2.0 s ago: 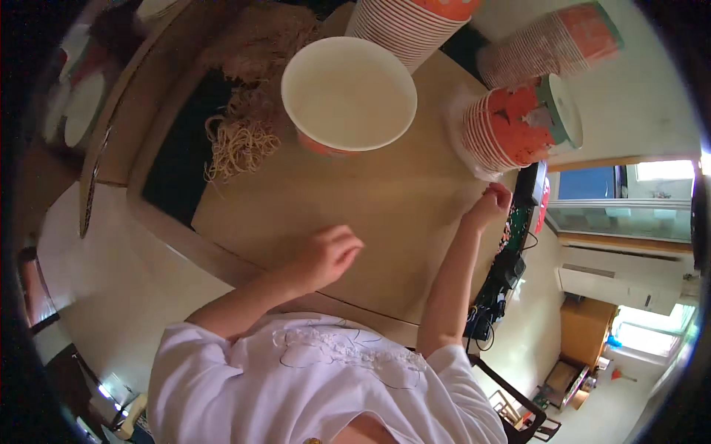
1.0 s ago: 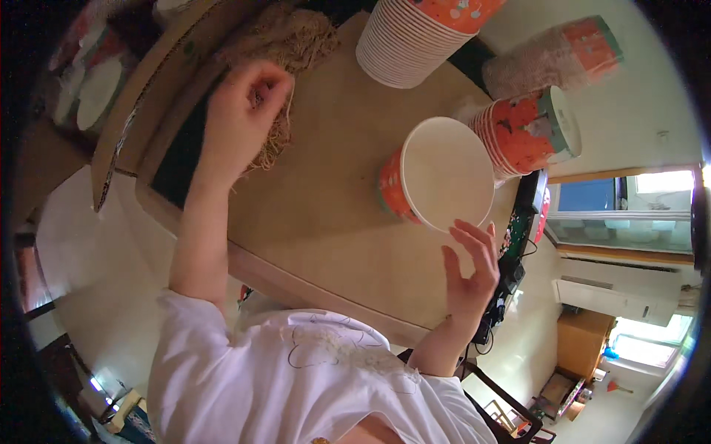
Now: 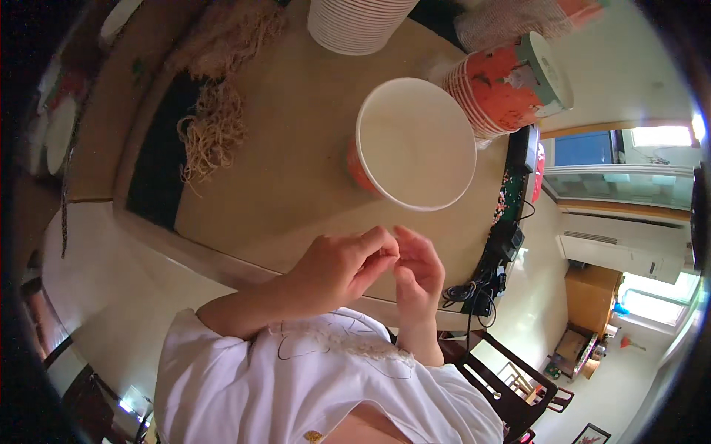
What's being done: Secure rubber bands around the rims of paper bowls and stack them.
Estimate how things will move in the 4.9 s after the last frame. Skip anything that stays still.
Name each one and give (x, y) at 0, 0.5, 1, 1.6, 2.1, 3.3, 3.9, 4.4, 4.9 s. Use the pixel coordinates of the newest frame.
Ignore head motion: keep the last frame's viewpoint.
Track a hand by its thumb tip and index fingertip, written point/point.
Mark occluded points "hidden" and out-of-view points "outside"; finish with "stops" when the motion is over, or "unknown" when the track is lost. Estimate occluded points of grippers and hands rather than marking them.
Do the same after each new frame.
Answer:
orange paper bowl with white interior: (413, 144) (413, 144) (413, 144) (413, 144) (413, 144) (423, 115) (399, 156) (386, 128) (391, 126)
thin tan string band: (347, 206) (399, 255) (411, 253) (426, 249) (409, 246) (365, 289) (403, 235) (424, 205) (419, 201)
left hand: (392, 263)/(388, 253) (385, 261)/(382, 251) (324, 276)/(321, 271) (413, 258)/(422, 246) (409, 243)/(392, 243) (411, 159)/(411, 148) (398, 180)/(409, 164) (413, 187)/(417, 174) (417, 185)/(417, 173)
right hand: (390, 269)/(400, 241) (410, 253)/(415, 252) (494, 249)/(494, 253) (415, 255)/(423, 254) (402, 254)/(412, 252) (347, 435)/(331, 431) (606, 324)/(605, 325) (428, 210)/(431, 204) (430, 209)/(432, 203)

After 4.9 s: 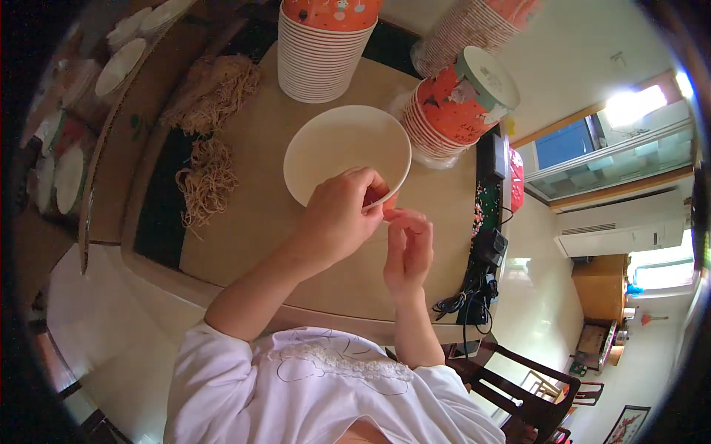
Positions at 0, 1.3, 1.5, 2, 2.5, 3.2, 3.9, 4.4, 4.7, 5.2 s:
orange paper bowl with white interior: (348, 160) (352, 160) (353, 160) (359, 169) (336, 192) stops
thin tan string band: (386, 221) (392, 209) (391, 218) (393, 229) (387, 244) (392, 218) (393, 226) (388, 231) (388, 236) (385, 221)
left hand: (379, 207)/(378, 197) (382, 206)/(385, 194) (384, 208)/(388, 193) (392, 217)/(395, 209) (396, 198)/(390, 201) (391, 207)/(388, 202) (384, 237)/(379, 230) (380, 227)/(377, 216) (385, 244)/(374, 236) (381, 227)/(376, 218)
right hand: (396, 226)/(397, 221) (398, 215)/(401, 211) (396, 216)/(401, 213) (399, 219)/(403, 215) (374, 275)/(374, 268) (397, 223)/(400, 212) (400, 230)/(403, 224) (402, 234)/(404, 228) (402, 234)/(403, 228) (399, 225)/(397, 218)

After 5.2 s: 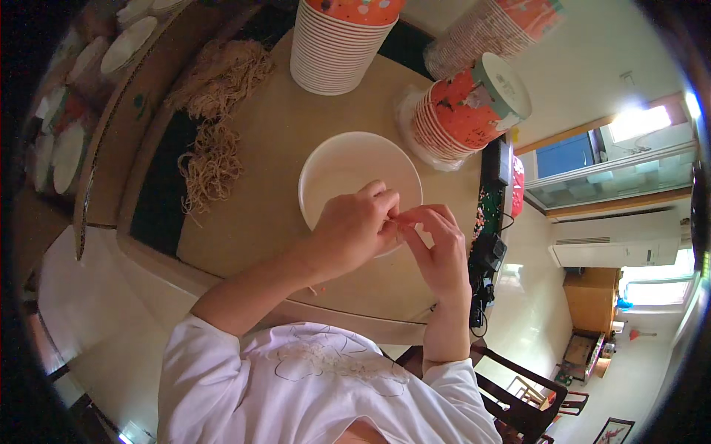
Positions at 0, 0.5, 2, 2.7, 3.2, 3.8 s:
thin tan string band: (394, 220) (401, 224) (402, 235) stops
left hand: (389, 225)/(386, 216) (391, 238)/(384, 237) (399, 232)/(396, 238) (395, 237)/(393, 239) (394, 228)/(394, 231) (395, 230)/(390, 229)
right hand: (408, 225)/(407, 218) (411, 222)/(414, 216) (399, 238)/(404, 235) stops

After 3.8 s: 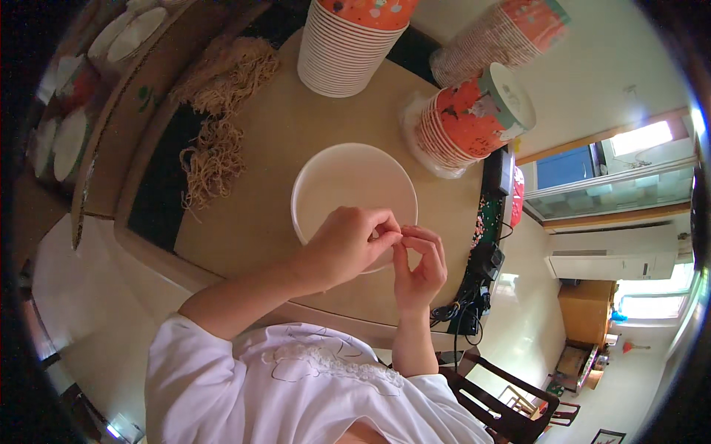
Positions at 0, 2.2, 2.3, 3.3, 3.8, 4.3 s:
left hand: (395, 235)/(390, 234) (394, 230)/(389, 228) (394, 230)/(390, 228) (399, 231)/(395, 229) (391, 221)/(385, 219) (389, 215)/(385, 215)

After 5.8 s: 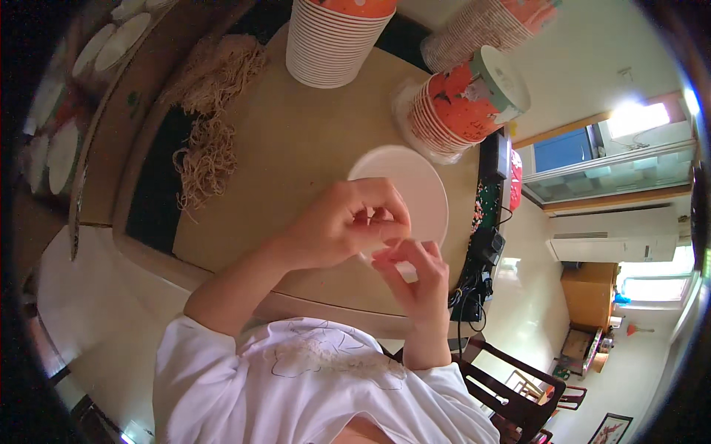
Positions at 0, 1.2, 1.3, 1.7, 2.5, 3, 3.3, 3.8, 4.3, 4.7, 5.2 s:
orange paper bowl with white interior: (400, 205) (400, 205) (400, 205) (400, 205) (367, 184) (361, 179) (367, 177) (365, 177) (376, 185) stops
thin tan string band: (392, 246) (400, 210) (393, 207) (336, 201) (385, 217) (327, 178) (329, 176) (328, 180) (424, 245) (419, 239) (417, 243)
left hand: (398, 224)/(400, 218) (323, 176)/(322, 164) (321, 174)/(320, 161) (404, 252)/(410, 225) (381, 209)/(386, 194) (383, 217)/(387, 206) (387, 218)/(393, 206) (392, 226)/(399, 209) (417, 255)/(429, 238) (420, 234)/(410, 237) (418, 235)/(413, 233)
right hand: (384, 261)/(385, 249) (521, 263)/(516, 267) (510, 275)/(501, 283) (392, 314)/(379, 302) (396, 222)/(400, 211) (402, 225)/(406, 219) (411, 229)/(415, 227) (414, 224)/(417, 218) (427, 247)/(422, 249) (413, 247)/(421, 243) (423, 247)/(437, 240)

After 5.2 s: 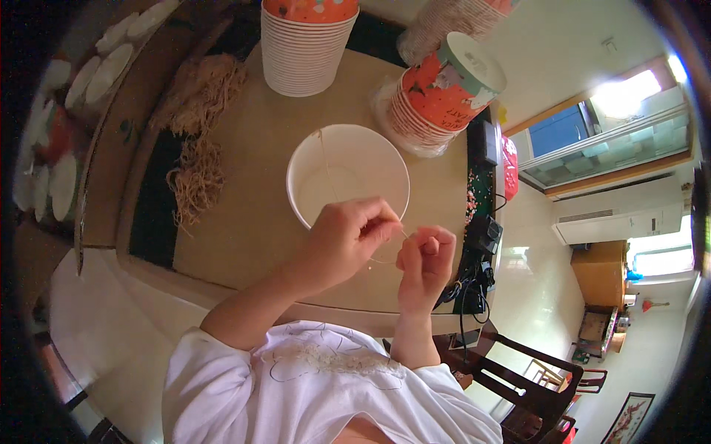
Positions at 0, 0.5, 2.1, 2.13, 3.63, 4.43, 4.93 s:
orange paper bowl with white interior: (348, 183) (348, 183) (344, 177) (344, 178) (358, 194) stops
thin tan string band: (398, 238) (398, 245) (358, 219) (359, 219) (391, 231) (380, 240) (380, 244)
left hand: (395, 228)/(391, 227) (390, 239)/(387, 240) (369, 227)/(376, 207) (370, 228)/(377, 208) (382, 233)/(381, 223) (357, 260)/(364, 251) (366, 257)/(365, 248)
right hand: (407, 241)/(419, 232) (409, 247)/(422, 238) (384, 222)/(393, 220) (386, 223)/(393, 220) (395, 237)/(400, 229) (385, 244)/(387, 238) (383, 247)/(385, 241)

